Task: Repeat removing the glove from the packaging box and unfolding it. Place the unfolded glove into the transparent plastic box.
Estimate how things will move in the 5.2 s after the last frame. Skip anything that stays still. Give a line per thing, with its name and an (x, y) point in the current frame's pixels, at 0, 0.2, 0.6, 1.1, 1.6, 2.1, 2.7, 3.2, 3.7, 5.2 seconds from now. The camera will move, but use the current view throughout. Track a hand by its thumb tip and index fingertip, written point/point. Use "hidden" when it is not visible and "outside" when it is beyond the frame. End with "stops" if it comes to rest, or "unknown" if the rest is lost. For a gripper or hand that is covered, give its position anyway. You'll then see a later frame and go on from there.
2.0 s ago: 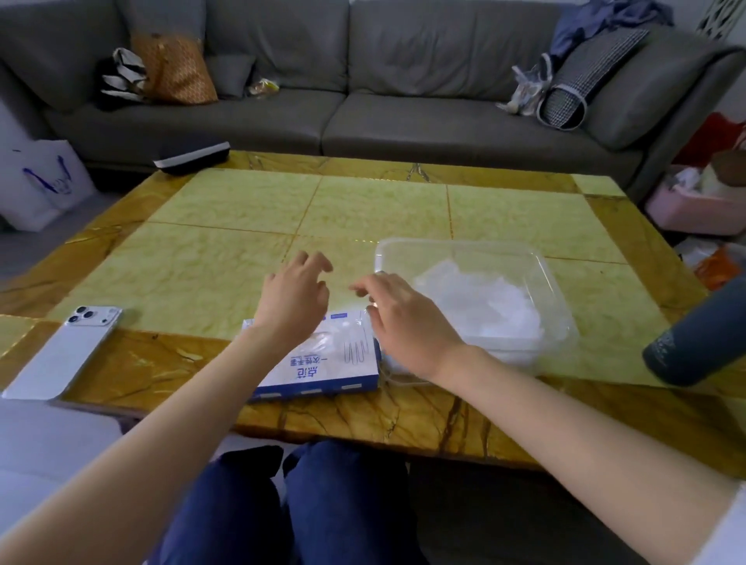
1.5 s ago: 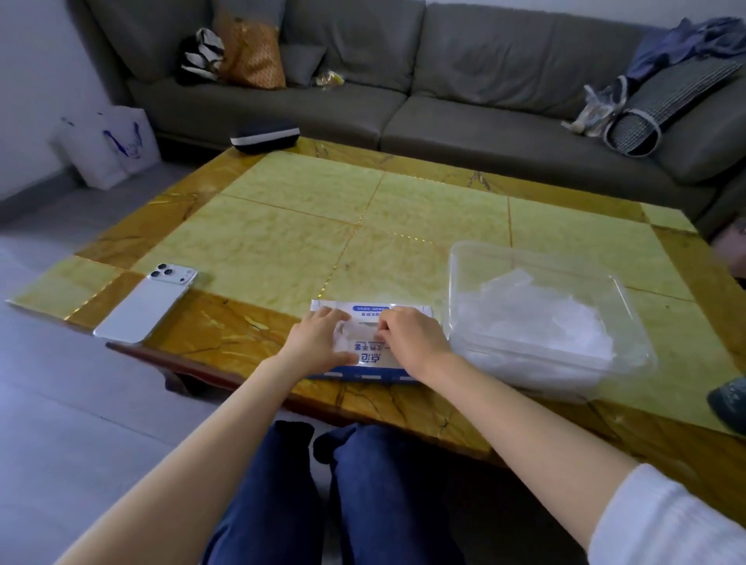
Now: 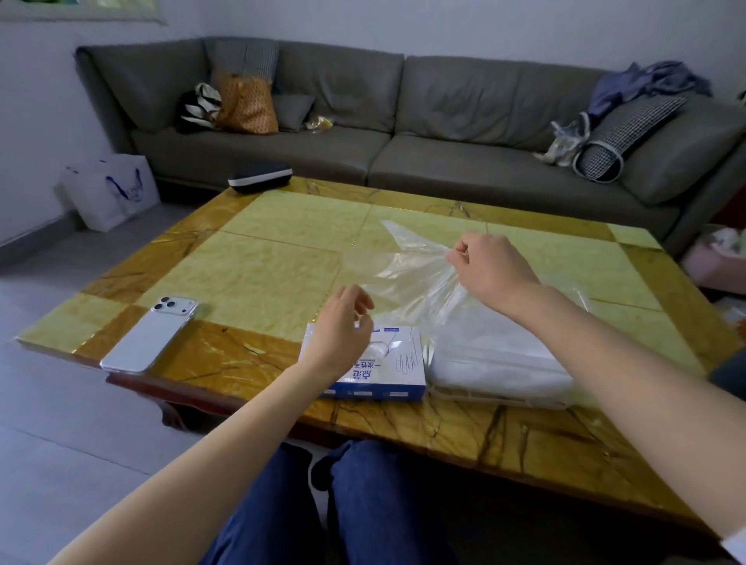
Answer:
clear disposable glove: (414, 277) (421, 274) (429, 305) (418, 312) (441, 346) (461, 334) (537, 240) (500, 317) (488, 327) hidden
left hand: (364, 311)/(370, 304) (451, 333)/(428, 280) (417, 297)/(416, 305) (389, 290)/(387, 298) (418, 292)/(412, 294) (452, 274)/(442, 282) (497, 203)/(507, 202) (451, 308)/(458, 320) (455, 333)/(456, 333) (356, 372)/(347, 330)
right hand: (449, 248)/(460, 261) (448, 260)/(450, 262) (469, 273)/(460, 230) (438, 289)/(441, 298) (452, 322)/(468, 344) (489, 272)/(484, 275) (594, 180)/(580, 194) (485, 338)/(482, 344) (501, 352)/(494, 341) (358, 343)/(359, 343)

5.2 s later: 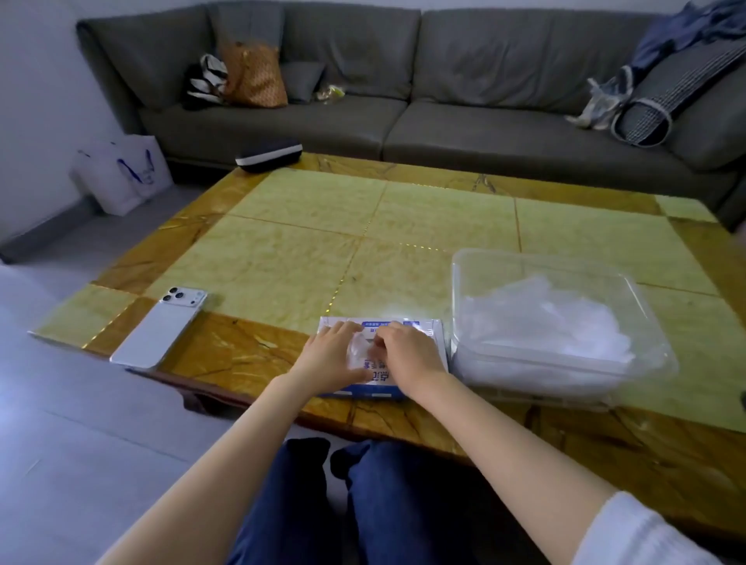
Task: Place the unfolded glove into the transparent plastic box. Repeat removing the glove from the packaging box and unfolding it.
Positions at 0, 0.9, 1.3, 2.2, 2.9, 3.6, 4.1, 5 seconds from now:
clear disposable glove: (364, 347) (377, 340) (370, 347) (390, 333) (395, 346) (433, 247) (440, 253) (469, 292)
left hand: (373, 370)/(362, 323) (375, 367)/(361, 318) (376, 368)/(362, 318) (375, 370)/(362, 318) (381, 350)/(379, 338) (384, 365)/(380, 337) (485, 285)/(476, 233) (428, 240)/(433, 255)
right hand: (375, 339)/(375, 339) (402, 318)/(402, 329) (378, 330)/(392, 323) (425, 286)/(418, 291) (410, 336)/(417, 332) (486, 193)/(498, 196) (468, 248)/(467, 246) (511, 243)/(500, 264)

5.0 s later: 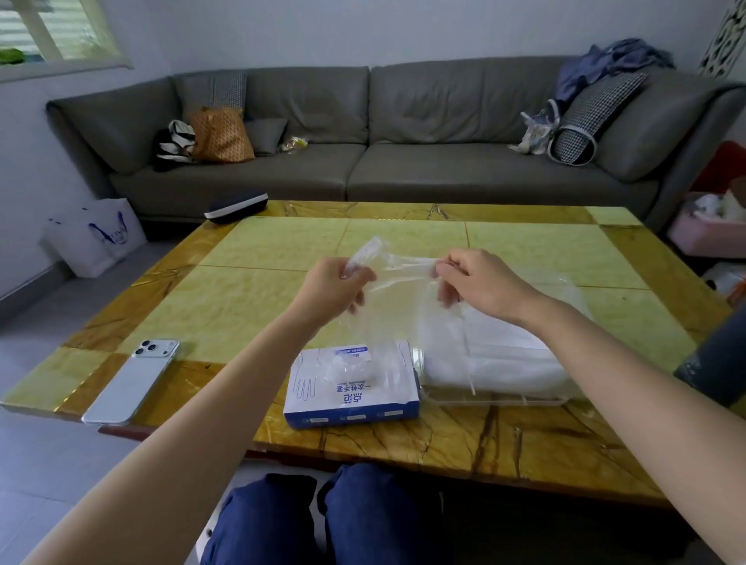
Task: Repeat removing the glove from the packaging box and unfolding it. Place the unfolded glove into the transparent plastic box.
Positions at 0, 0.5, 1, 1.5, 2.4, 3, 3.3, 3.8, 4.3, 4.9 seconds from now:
blue and white glove box: (352, 383) (352, 383) (352, 383) (352, 383) (352, 383) (352, 383) (351, 386) (353, 401) stops
clear disposable glove: (408, 309) (459, 324) (498, 243) (478, 298) (481, 327) hidden hidden hidden hidden hidden
clear disposable glove: hidden hidden hidden hidden hidden hidden hidden (343, 393) (357, 371) (357, 385)
left hand: (368, 268)/(374, 281) (413, 254)/(425, 289) (430, 218)/(459, 213) (437, 302)/(452, 314) (448, 343)/(443, 350) (358, 314)/(363, 307) (333, 363)/(340, 355) (349, 412)/(340, 371) (351, 417)/(334, 359) (351, 417)/(335, 366)
right hand: (437, 263)/(430, 282) (473, 275)/(473, 281) (544, 217)/(541, 213) (512, 330)/(485, 329) (526, 348)/(495, 331) (389, 329)/(376, 325) (363, 384)/(354, 358) (349, 378)/(349, 369) (374, 334)/(375, 344) (368, 367)/(371, 364)

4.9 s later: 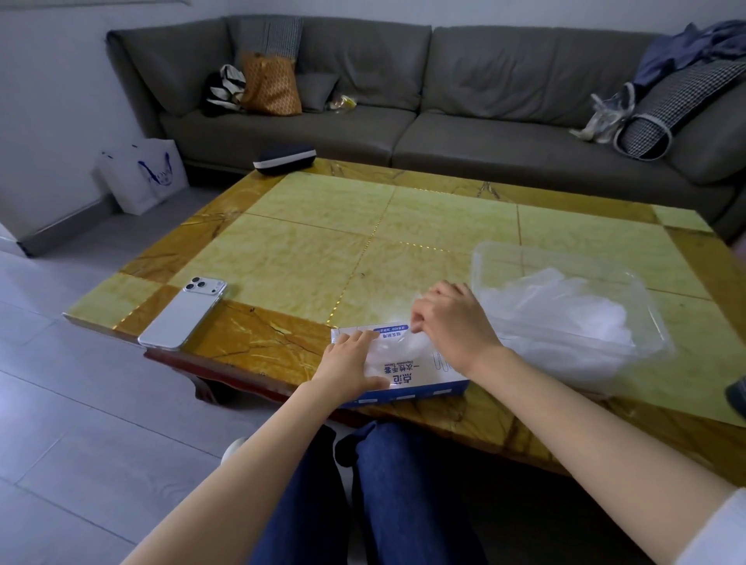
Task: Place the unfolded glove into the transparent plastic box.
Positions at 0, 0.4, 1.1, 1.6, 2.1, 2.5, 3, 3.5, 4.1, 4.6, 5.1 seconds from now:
clear disposable glove: (402, 347) (423, 291) (462, 256) (475, 269) (487, 298) (480, 310) (489, 296) (578, 227) (563, 284) (548, 307) (532, 315)
left hand: (390, 377)/(378, 327) (391, 378)/(377, 323) (459, 303)/(431, 258) (455, 266)/(456, 221) (445, 275)/(468, 245) (455, 254)/(477, 262) (494, 250)/(502, 238) (558, 162)/(550, 156) (499, 286)/(507, 292) (521, 310)/(526, 298) (489, 327)/(502, 319)
right hand: (415, 331)/(418, 328) (448, 235)/(450, 240) (489, 203)/(487, 204) (511, 240)/(521, 205) (495, 280)/(503, 286) (505, 283)/(491, 235) (521, 273)/(547, 262) (628, 191)/(631, 185) (556, 307)/(533, 302) (550, 323)/(545, 315) (560, 349)/(547, 331)

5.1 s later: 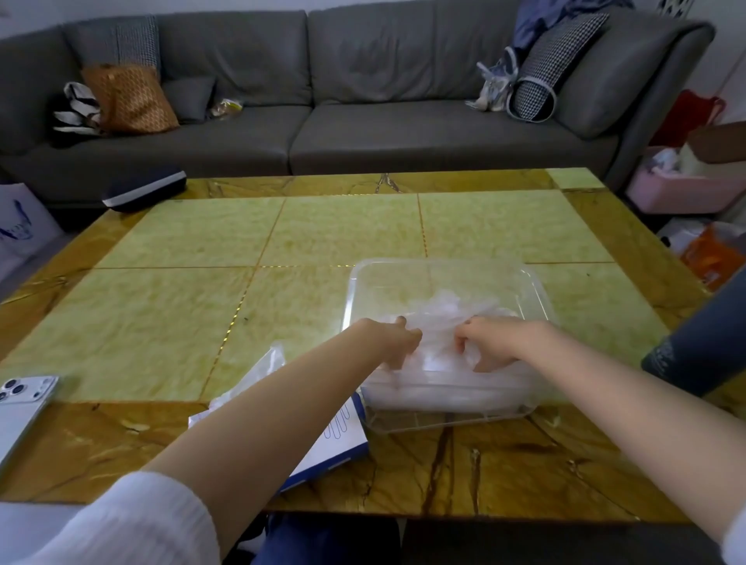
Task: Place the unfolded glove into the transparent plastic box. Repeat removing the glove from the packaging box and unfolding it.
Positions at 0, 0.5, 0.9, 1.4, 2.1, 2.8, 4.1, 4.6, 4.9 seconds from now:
blue and white glove box: (305, 443) (305, 443) (305, 443) (287, 439) stops
clear disposable glove: (261, 370) (261, 370) (261, 370) (278, 377) (300, 330) (268, 358) (377, 325) (449, 244) (447, 306)
left hand: (390, 359)/(407, 343) (329, 296)/(341, 274) (255, 398)/(258, 379) (262, 432)/(248, 398) (249, 315)/(230, 277) (256, 283)/(265, 280) (351, 264)/(349, 265) (391, 234)/(395, 232) (400, 315)/(404, 322)
right hand: (472, 367)/(457, 345) (352, 327)/(339, 319) (270, 424)/(275, 383) (304, 356)/(306, 357) (340, 305)/(341, 306) (287, 348)/(296, 347) (398, 313)/(409, 304) (521, 243)/(503, 231) (480, 332)/(444, 320)

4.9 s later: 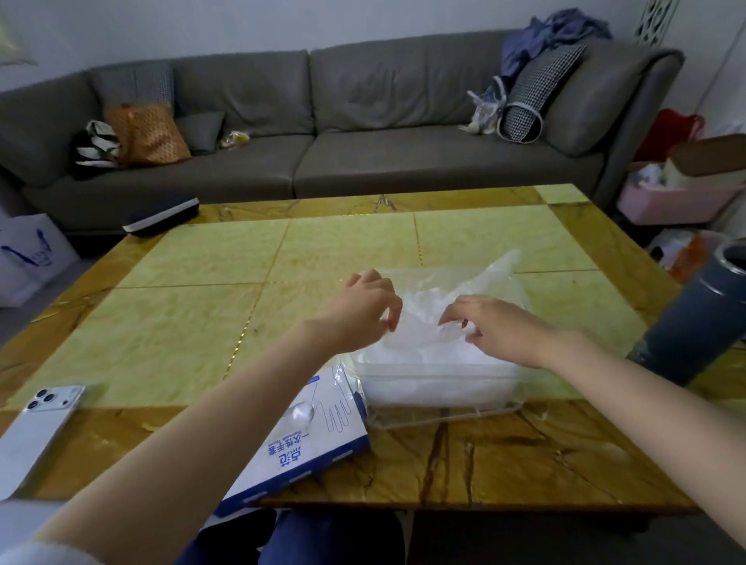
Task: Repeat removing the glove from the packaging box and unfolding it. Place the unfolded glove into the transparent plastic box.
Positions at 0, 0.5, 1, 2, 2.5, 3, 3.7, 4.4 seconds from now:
blue and white glove box: (291, 440) (291, 440) (291, 440) (278, 440) (278, 440) (278, 439) (273, 443) (283, 438)
clear disposable glove: (437, 309) (431, 325) (429, 345) hidden hidden hidden hidden hidden
clear disposable glove: hidden hidden hidden (264, 426) (257, 436) (270, 425) (247, 442) (257, 414)
left hand: (395, 318)/(398, 324) (410, 331)/(412, 313) (392, 369)/(402, 333) (267, 434)/(255, 391) (274, 457)/(249, 404) stops
right hand: (468, 332)/(435, 322) (435, 325)/(423, 316) (464, 366)/(428, 337) (277, 421)/(264, 402) (274, 423)/(274, 432) (295, 407)/(290, 403) (256, 450)/(244, 412) (279, 340)/(288, 356)

